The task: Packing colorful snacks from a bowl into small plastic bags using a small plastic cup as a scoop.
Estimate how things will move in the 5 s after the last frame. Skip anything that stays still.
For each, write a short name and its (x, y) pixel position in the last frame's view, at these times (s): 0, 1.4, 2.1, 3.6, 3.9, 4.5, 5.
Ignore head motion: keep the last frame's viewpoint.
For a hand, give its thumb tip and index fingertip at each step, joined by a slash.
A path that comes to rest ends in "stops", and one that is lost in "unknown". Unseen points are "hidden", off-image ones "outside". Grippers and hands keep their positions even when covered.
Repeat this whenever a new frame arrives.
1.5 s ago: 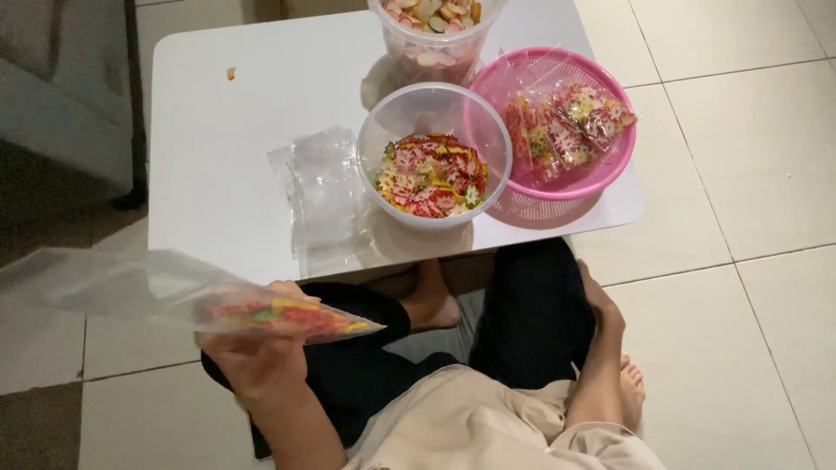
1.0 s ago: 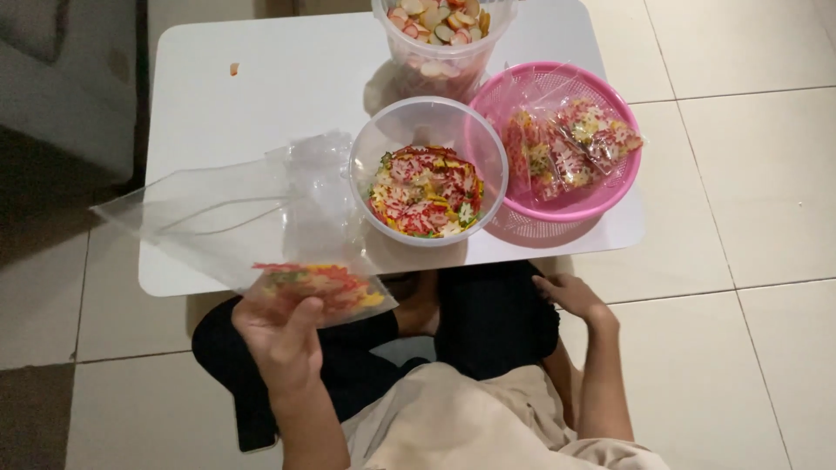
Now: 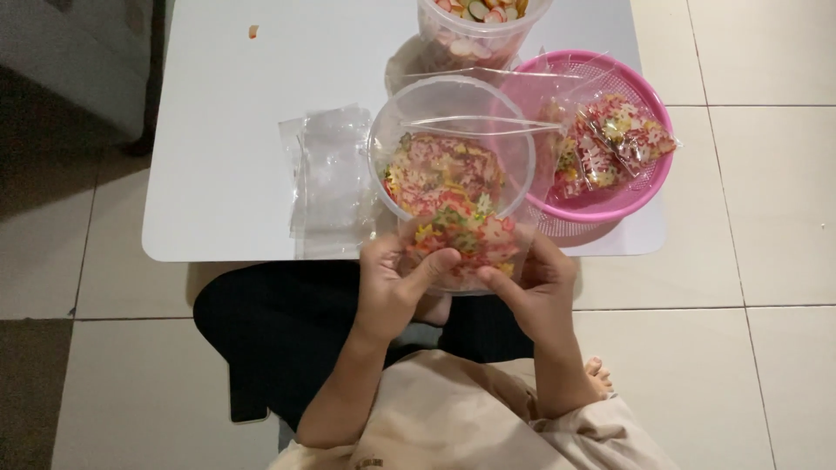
clear zip bag of colorful snacks: (465, 202) (490, 236) (488, 234) (449, 101) (433, 106) (558, 152) (629, 203)
left hand: (456, 258)/(448, 224) (496, 289)/(480, 227) (481, 272)/(466, 249) (383, 187)/(375, 148) (488, 157)/(360, 32) (499, 264)/(494, 94) (413, 146)/(405, 152)
right hand: (469, 272)/(491, 237) (486, 270)/(498, 249) (494, 265)/(516, 228) (478, 130)/(482, 62) (461, 163)/(472, 138) (494, 210)/(539, 48) (573, 268)/(655, 130)

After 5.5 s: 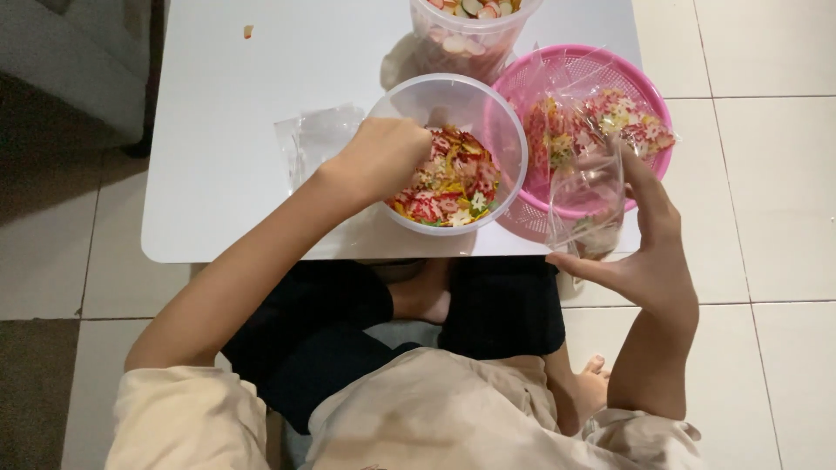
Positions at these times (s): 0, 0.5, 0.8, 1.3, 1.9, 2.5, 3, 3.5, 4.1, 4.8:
clear zip bag of colorful snacks: (588, 202) (569, 207) (566, 211) (555, 218) (537, 209) (562, 199) (546, 208) (528, 209) (528, 201) (559, 198)
small clear plastic scoop: hidden (443, 171) (454, 172) (449, 148) (480, 129) (438, 165) (446, 181) (429, 140) (480, 130) (441, 173)
left hand: (410, 167)/(405, 165) (399, 165)/(415, 167) (419, 174)/(430, 170) (374, 134)/(399, 124) (405, 130)/(425, 113) (399, 166)/(398, 174) (406, 173)/(421, 171) (361, 126)/(386, 111) (407, 125)/(430, 107) (409, 170)/(406, 174)
right hand: (550, 264)/(609, 139) (536, 262)/(586, 143) (532, 260)/(578, 141) (522, 260)/(563, 149) (507, 258)/(555, 137) (530, 247)/(579, 133) (518, 249)/(560, 133) (501, 246)/(538, 135) (498, 240)/(545, 129) (525, 238)/(579, 126)

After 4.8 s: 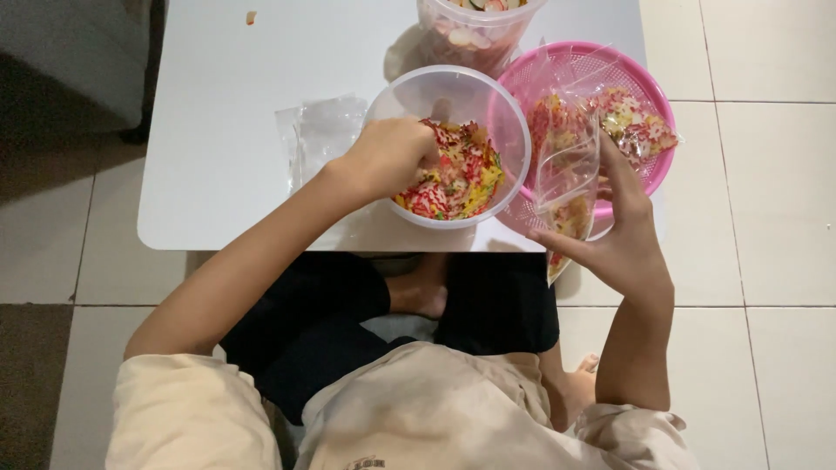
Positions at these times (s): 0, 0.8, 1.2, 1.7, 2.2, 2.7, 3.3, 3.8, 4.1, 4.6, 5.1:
clear zip bag of colorful snacks: (567, 198) (552, 204) (540, 205) (525, 206) (562, 206) (568, 201) (555, 200) (531, 209) (534, 199) (558, 202) (549, 200)
small clear plastic scoop: (447, 170) (453, 168) (441, 149) (484, 147) (436, 131) (443, 167) (467, 171) (473, 138) (500, 141) (453, 168) (464, 193)
left hand: (414, 165)/(412, 170) (409, 163)/(423, 160) (394, 147)/(407, 142) (390, 135)/(422, 122) (379, 133)/(383, 130) (410, 170)/(404, 175) (415, 157)/(429, 152) (393, 121)/(416, 109) (440, 133)/(465, 125) (426, 162)/(425, 162) (426, 182)/(436, 177)
right hand: (532, 237)/(591, 126) (519, 242)/(576, 130) (512, 244)/(560, 135) (492, 240)/(540, 134) (519, 246)/(588, 135) (528, 241)/(593, 130) (519, 239)/(581, 129) (503, 241)/(550, 141) (503, 233)/(549, 137) (519, 239)/(580, 132) (517, 236)/(569, 132)

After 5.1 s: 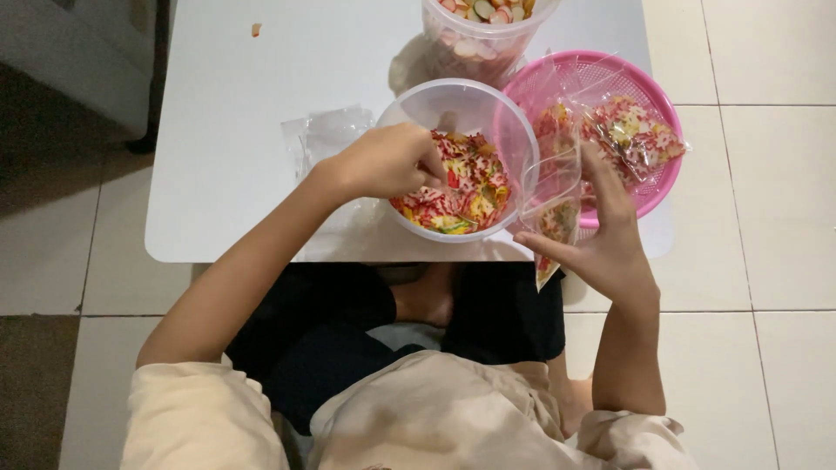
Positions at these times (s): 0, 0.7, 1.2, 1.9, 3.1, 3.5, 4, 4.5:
clear zip bag of colorful snacks: (551, 206) (535, 211) (536, 202) (554, 205) (540, 214) (538, 209) (550, 206) (553, 208)
small clear plastic scoop: (466, 200) (448, 144) (509, 147) (445, 175) (463, 140) (501, 153) (439, 163) (452, 201)
left hand: (429, 188)/(439, 184) (379, 126)/(399, 114) (437, 137)/(463, 125) (399, 176)/(395, 186) (377, 124)/(400, 113) (437, 144)/(467, 133) (400, 156)/(393, 162) (414, 187)/(430, 189)
right hand: (519, 242)/(570, 139) (504, 248)/(552, 144) (504, 247)/(555, 142) (521, 243)/(580, 140) (510, 248)/(555, 147) (512, 244)/(553, 147) (516, 243)/(568, 143) (520, 246)/(576, 140)

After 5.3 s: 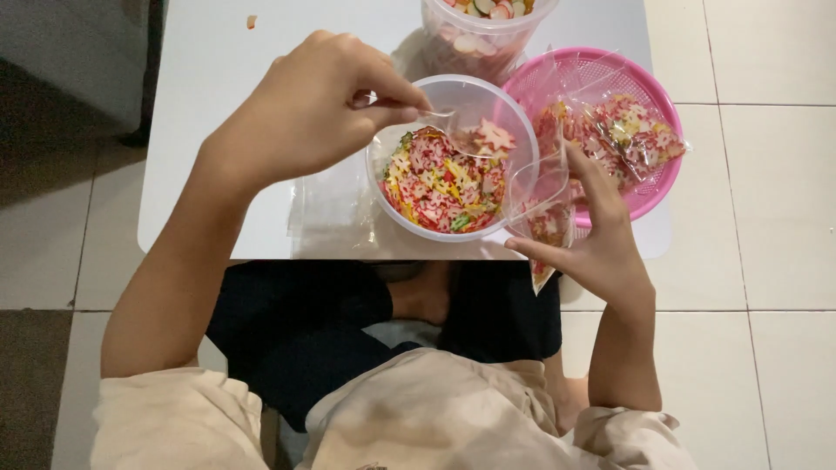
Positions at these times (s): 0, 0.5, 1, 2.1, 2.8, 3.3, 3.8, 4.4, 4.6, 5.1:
clear zip bag of colorful snacks: (542, 209) (548, 205) (566, 203) (536, 211) (561, 203) (561, 202) (548, 206) (537, 206) (553, 199) (550, 203)
small clear plastic scoop: (475, 134) (466, 121) (458, 179) (487, 145) (452, 147) (462, 193) (459, 161) (501, 139) (441, 142) hidden
left hand: (403, 117)/(420, 108) (407, 115)/(414, 114) (423, 181)/(423, 184) (394, 126)/(425, 119) (411, 140)/(410, 138) (427, 186)/(439, 187) (399, 143)/(411, 131) (438, 131)/(447, 123) (381, 145)/(396, 138) (547, 285)/(539, 149)
right hand: (512, 248)/(563, 142) (514, 245)/(569, 137) (530, 247)/(587, 140) (508, 253)/(552, 148) (524, 246)/(579, 141) (527, 246)/(580, 140) (515, 248)/(567, 144) (507, 247)/(556, 144) (515, 239)/(579, 131) (529, 240)/(633, 126)

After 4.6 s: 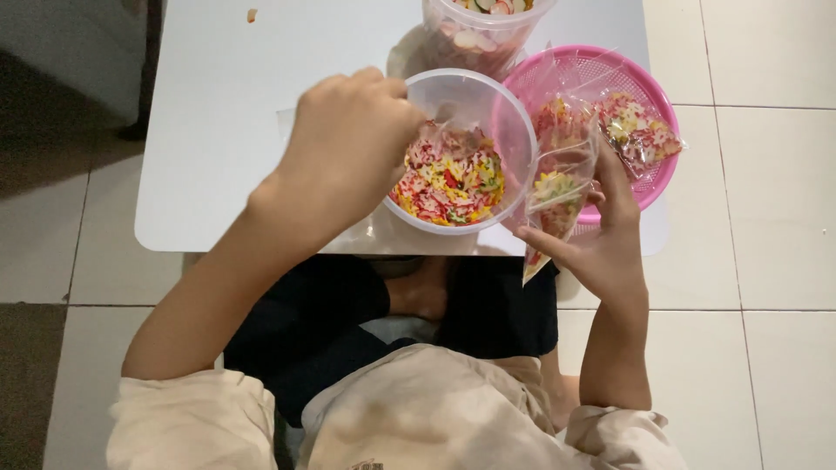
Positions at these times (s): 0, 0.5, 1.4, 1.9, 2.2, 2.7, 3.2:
clear zip bag of colorful snacks: (556, 196) (555, 198) (471, 233) (472, 216) (474, 216) stops
left hand: (386, 139)/(401, 132) (551, 281)/(547, 144) (493, 264)/(482, 185) (486, 241)/(473, 199) (490, 246)/(465, 188) (483, 249)/(466, 196) (492, 267)/(473, 190)
right hand: (518, 236)/(584, 128) (535, 235)/(640, 123) (473, 274)/(533, 188) (459, 287)/(539, 189) (453, 285)/(535, 186) (445, 290)/(508, 204) (453, 278)/(505, 200)

